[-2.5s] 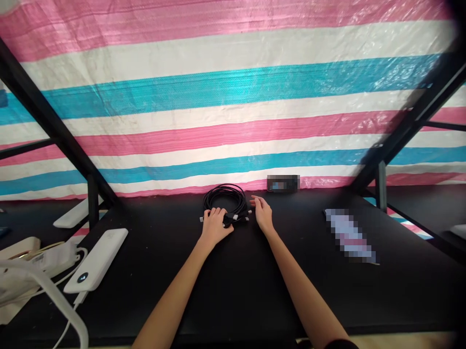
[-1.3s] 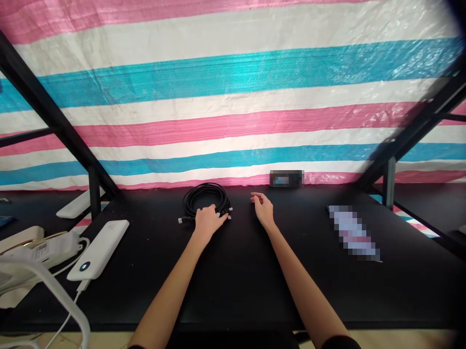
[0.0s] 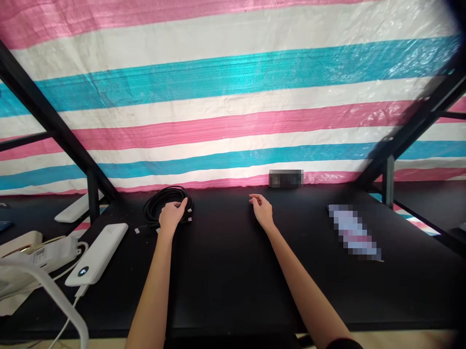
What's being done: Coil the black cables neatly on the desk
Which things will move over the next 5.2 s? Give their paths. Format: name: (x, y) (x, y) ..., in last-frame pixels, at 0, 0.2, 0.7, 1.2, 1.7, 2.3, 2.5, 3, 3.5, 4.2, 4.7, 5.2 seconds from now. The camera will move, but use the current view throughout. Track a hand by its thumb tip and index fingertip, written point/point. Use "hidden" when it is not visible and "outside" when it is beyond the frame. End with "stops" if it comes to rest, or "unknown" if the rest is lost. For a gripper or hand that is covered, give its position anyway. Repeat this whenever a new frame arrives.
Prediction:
black HDMI cable: hidden (167, 202) (151, 194) (157, 175) (231, 215) (231, 223) (231, 224) (230, 225) (230, 226) (227, 227) stops
left hand: (187, 200)/(183, 206) (187, 204)/(182, 207) (170, 193)/(165, 194) (196, 195)/(188, 190) (252, 229)/(252, 224) (217, 210)/(211, 203) (216, 205)/(212, 205) (216, 207)/(214, 211) (221, 210)/(221, 215) (217, 205)/(211, 219) (217, 205)/(215, 214) (216, 204)/(214, 211)
right hand: (254, 199)/(250, 196) (254, 199)/(250, 197) (254, 199)/(250, 197) (253, 199)/(249, 197) (253, 196)/(247, 195) (246, 207)/(244, 206) (246, 206)/(246, 207) (245, 201)/(249, 207) (243, 204)/(248, 209) (240, 208)/(244, 209) stops

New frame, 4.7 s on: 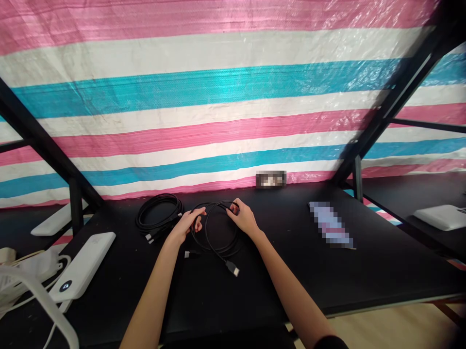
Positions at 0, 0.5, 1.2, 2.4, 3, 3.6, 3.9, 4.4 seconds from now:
black HDMI cable: (217, 229) (217, 229) (215, 226) (214, 225) (215, 226) (213, 221) (212, 208) (211, 205)
left hand: (207, 207)/(205, 216) (205, 206)/(204, 214) (203, 204)/(195, 215) (196, 202)/(195, 211) (201, 206)/(200, 207) (188, 197)/(192, 201) (170, 196)/(178, 198) (153, 198)/(162, 198)
right hand: (229, 210)/(233, 211) (228, 210)/(233, 211) (231, 206)/(235, 211) (231, 206)/(237, 211) (231, 207)/(237, 212) (236, 198)/(244, 210) (262, 188)/(263, 202) (276, 188)/(279, 202)

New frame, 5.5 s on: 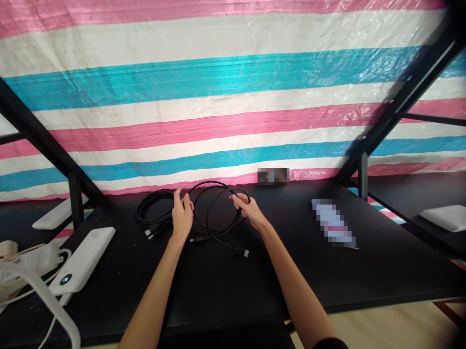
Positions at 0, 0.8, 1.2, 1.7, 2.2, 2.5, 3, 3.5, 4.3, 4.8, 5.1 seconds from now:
black HDMI cable: (217, 209) (212, 204) (209, 202) (212, 204) (198, 202) (201, 212) (207, 228) (215, 231) (212, 212) (212, 214) (214, 218)
left hand: (189, 194)/(188, 187) (171, 190)/(176, 202) (167, 191)/(163, 208) (133, 187)/(137, 202) (76, 187)/(93, 185) (104, 183)/(113, 203) (170, 201)/(165, 217) (196, 213)/(195, 211) (134, 173)/(138, 179) (158, 176)/(166, 176) (162, 176)/(168, 175)
right hand: (232, 197)/(229, 200) (245, 188)/(240, 192) (252, 187)/(248, 191) (273, 182)/(269, 191) (271, 180)/(268, 190) (275, 181)/(270, 190) (277, 179)/(271, 189) (280, 178)/(273, 189) (263, 187)/(263, 193) (245, 187)/(236, 190) (242, 192)/(229, 194)

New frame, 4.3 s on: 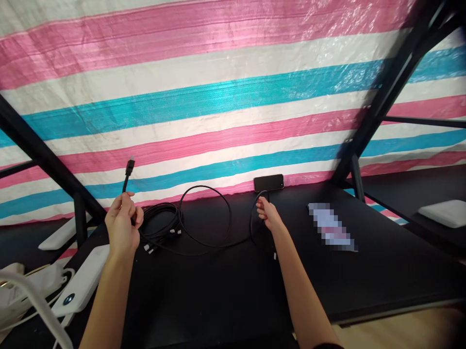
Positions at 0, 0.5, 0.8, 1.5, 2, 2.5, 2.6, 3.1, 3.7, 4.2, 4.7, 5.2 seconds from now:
black HDMI cable: (208, 223) (207, 224) (209, 229) (214, 229) (217, 231) (220, 234) (223, 228) (225, 235) (220, 245) (216, 258) (216, 257) (211, 233)
left hand: (133, 191)/(136, 196) (153, 193)/(162, 192) (157, 192)/(164, 191) (199, 196)/(212, 206) (213, 214)/(218, 200) (209, 215)/(212, 207) (209, 217)/(208, 211) (207, 229)/(208, 224) (200, 227)/(200, 221) (207, 226)/(207, 225) (206, 222)/(208, 226) (190, 211)/(192, 218)
right hand: (257, 195)/(258, 201) (239, 196)/(231, 200) (236, 201)/(225, 204) (239, 200)/(236, 205) (230, 202)/(227, 198) (226, 210)/(227, 210) (229, 205)/(230, 208) (231, 209)/(232, 205) (226, 216)/(224, 213) (214, 221)/(214, 223) (218, 214)/(224, 228) (219, 211)/(225, 221)

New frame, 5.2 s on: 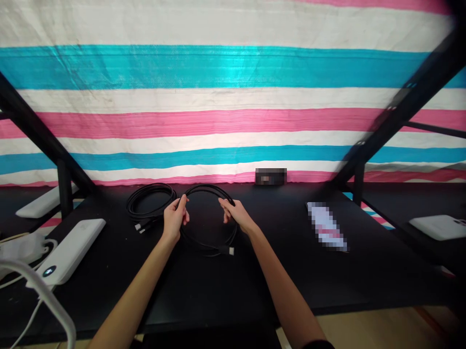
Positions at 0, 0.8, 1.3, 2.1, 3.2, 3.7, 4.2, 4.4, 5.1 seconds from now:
black HDMI cable: (208, 219) (218, 194) (213, 199) (215, 200) (217, 204) (217, 205) (215, 205) (214, 208) (214, 230)
left hand: (188, 195)/(189, 202) (218, 211)/(219, 215) (199, 212)/(201, 203) (201, 213)/(202, 206) unknown
right hand: (219, 198)/(224, 209) (234, 190)/(243, 204) (232, 192)/(230, 194) (232, 193)/(231, 191) (233, 194)/(236, 190) (237, 190)/(240, 187) (241, 190)/(238, 186) (238, 191)/(236, 186) (222, 197)/(218, 192)

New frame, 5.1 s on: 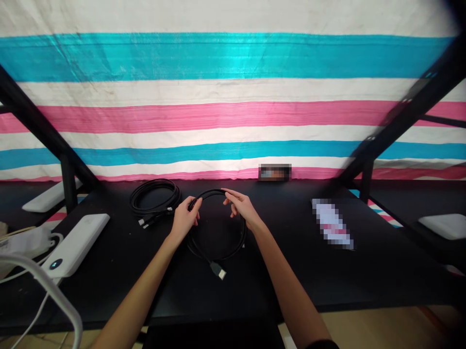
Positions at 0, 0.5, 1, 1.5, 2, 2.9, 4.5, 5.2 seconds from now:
black HDMI cable: (217, 226) (218, 227) (218, 230) (217, 235) (217, 232) (220, 211) (219, 201) (220, 201)
left hand: (203, 200)/(201, 206) (202, 203)/(204, 202) (206, 204)/(205, 206) (205, 197)/(201, 212) (205, 200)/(199, 211) (202, 197)/(196, 209) (209, 204)/(204, 208) (208, 209)/(200, 204)
right hand: (226, 194)/(222, 188) (224, 197)/(221, 190) (224, 198)/(221, 197) (219, 203)/(217, 196) (222, 198)/(219, 191) (235, 189)/(239, 188) (236, 200)/(240, 184) (237, 203)/(241, 184)

